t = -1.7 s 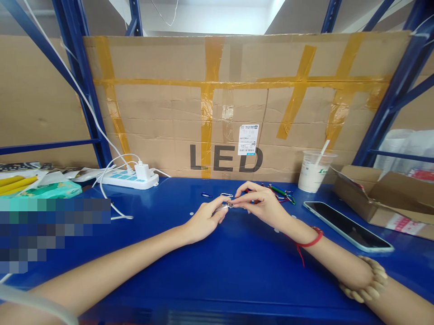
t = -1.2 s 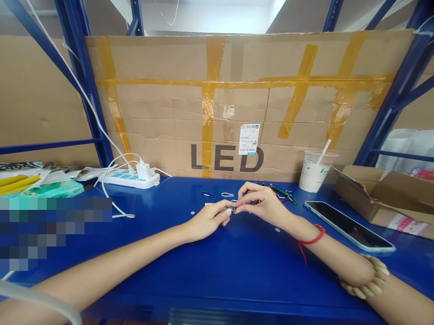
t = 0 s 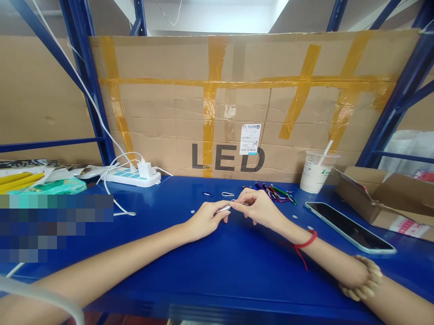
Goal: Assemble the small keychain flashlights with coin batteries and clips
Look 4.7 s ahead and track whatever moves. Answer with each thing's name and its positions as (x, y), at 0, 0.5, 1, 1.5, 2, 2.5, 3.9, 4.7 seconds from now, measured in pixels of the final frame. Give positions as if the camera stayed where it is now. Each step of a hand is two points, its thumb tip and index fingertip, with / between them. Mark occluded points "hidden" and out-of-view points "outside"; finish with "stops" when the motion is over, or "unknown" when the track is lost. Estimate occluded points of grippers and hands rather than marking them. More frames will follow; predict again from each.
left hand: (230, 209)/(237, 211) (230, 204)/(233, 202) (228, 202)/(230, 202) (227, 203)/(232, 205) (228, 205)/(231, 210) (228, 205)/(231, 210) (229, 207)/(230, 216) (229, 206)/(233, 208)
right hand: (228, 205)/(232, 210) (229, 202)/(232, 206) (229, 204)/(232, 199) (230, 204)/(227, 201) (230, 203)/(232, 204) (229, 203)/(232, 205) (229, 208)/(233, 209) (229, 205)/(230, 204)

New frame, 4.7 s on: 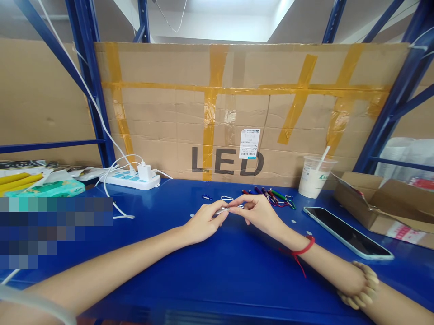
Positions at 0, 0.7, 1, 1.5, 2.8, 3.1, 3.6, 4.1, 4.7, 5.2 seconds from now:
left hand: (229, 210)/(232, 212) (228, 207)/(230, 206) (229, 207)/(231, 208) (230, 211)/(232, 211) (228, 216)/(224, 220) (227, 213)/(224, 218) (229, 213)/(231, 213) (228, 208)/(232, 209) (227, 206)/(228, 208) (226, 206)/(228, 206)
right hand: (229, 209)/(229, 208) (229, 208)/(228, 205) (233, 210)/(227, 208) (234, 211)/(227, 209) (231, 212)/(232, 215) (232, 209)/(232, 214) (227, 204)/(234, 221) (229, 200)/(235, 216) (229, 205)/(229, 203) (230, 205)/(229, 205)

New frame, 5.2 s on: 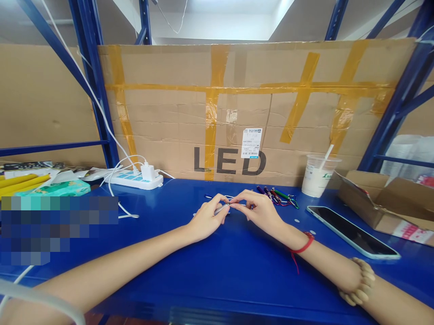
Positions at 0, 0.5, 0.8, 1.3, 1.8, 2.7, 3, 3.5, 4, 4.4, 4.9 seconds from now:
small silver keychain flashlight: (222, 207) (223, 207) (223, 207) (223, 207) (223, 207) (224, 206) (224, 206) (226, 208) (227, 209) (227, 208) (229, 214)
left hand: (229, 205)/(230, 206) (229, 205)/(231, 205) (229, 205)/(231, 205) (229, 205)/(231, 205) (230, 205)/(231, 205) (231, 206)/(233, 206) (230, 206)/(233, 206) (231, 209)/(234, 214) (231, 209)/(231, 219) (230, 205)/(230, 216) (233, 213)/(232, 224)
right hand: (232, 205)/(231, 205) (233, 205)/(230, 205) (233, 205)/(230, 206) (234, 205)/(230, 205) (233, 205)/(230, 206) (234, 205)/(231, 207) (233, 206)/(231, 207) (233, 208)/(235, 211) (231, 210)/(236, 212) (234, 208)/(232, 207) (239, 210)/(236, 215)

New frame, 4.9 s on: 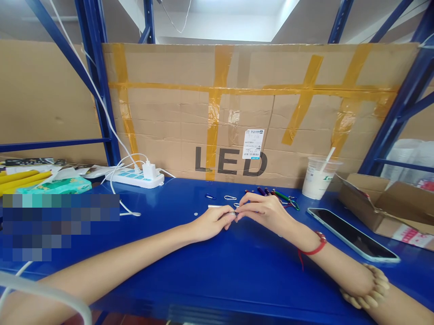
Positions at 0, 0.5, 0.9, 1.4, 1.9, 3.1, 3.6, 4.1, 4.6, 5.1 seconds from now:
small silver keychain flashlight: (231, 214) (231, 215) (230, 214) (228, 211) (224, 207) (229, 211) (229, 215) (229, 213) (230, 212) (228, 208)
left hand: (234, 213)/(233, 224) (234, 214)/(239, 210) (232, 214)/(240, 209) (231, 211)/(239, 205) (231, 210)/(233, 201) (232, 211)/(233, 220) (232, 217)/(233, 223) (231, 215)/(232, 219) (230, 215)/(238, 209) (230, 209)/(236, 208)
right hand: (240, 211)/(238, 215) (239, 213)/(238, 217) (239, 211)/(237, 215) (233, 207)/(237, 214) (234, 205)/(231, 205) (235, 208)/(234, 209) (237, 212)/(239, 217) (233, 214)/(239, 219) (232, 212)/(239, 220) (235, 208)/(231, 205)

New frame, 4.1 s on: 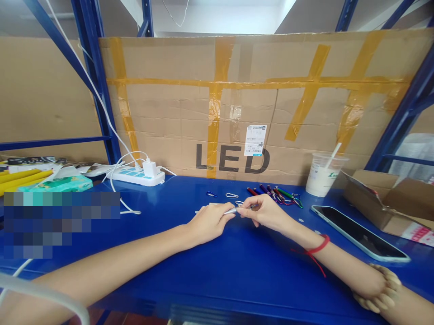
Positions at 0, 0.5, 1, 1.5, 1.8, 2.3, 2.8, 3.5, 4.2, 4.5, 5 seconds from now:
small silver keychain flashlight: (231, 211) (231, 210) (229, 206) (232, 214) (233, 215) (232, 212) (229, 210) (228, 205) (224, 199) (225, 200) (223, 196)
left hand: (233, 213)/(234, 217) (232, 213)/(239, 207) (231, 207)/(237, 206) (234, 217)/(241, 215) (234, 218)/(242, 210) (232, 214)/(240, 205) (231, 212)/(238, 203) (233, 207)/(236, 199) (229, 201)/(232, 202) (230, 203)/(233, 203) (228, 197)/(227, 203)
right hand: (235, 212)/(241, 217) (234, 210)/(240, 218) (237, 206)/(233, 203) (247, 209)/(241, 214) (247, 210)/(241, 213) (241, 206)/(240, 210) (234, 206)/(237, 211) (237, 201)/(233, 199) (241, 201)/(238, 200) (242, 193)/(237, 195) (246, 207)/(245, 210)

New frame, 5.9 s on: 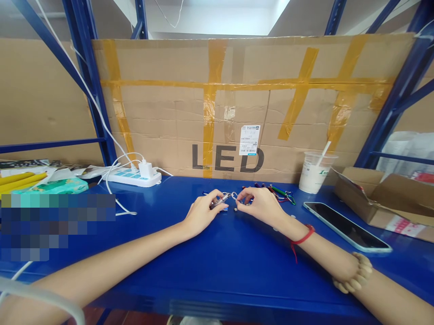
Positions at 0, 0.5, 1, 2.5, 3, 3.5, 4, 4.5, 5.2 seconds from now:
silver carabiner clip: (236, 198) (235, 199) (237, 208) (237, 208) (237, 208) (237, 208) (237, 208) (237, 208) hidden
left hand: (228, 203)/(225, 202) (224, 195)/(229, 204) (229, 200)/(231, 203) (227, 208)/(229, 212) (228, 208)/(231, 208) (228, 204)/(236, 199) (226, 203)/(233, 202) (227, 204)/(232, 207) (226, 208)/(234, 212)
right hand: (239, 203)/(238, 202) (239, 204)/(237, 204) (236, 196)/(234, 200) (232, 202)/(232, 205) (230, 203)/(233, 208) (232, 201)/(232, 203) (228, 206)/(230, 202) (230, 200)/(229, 203) (233, 205)/(230, 208)

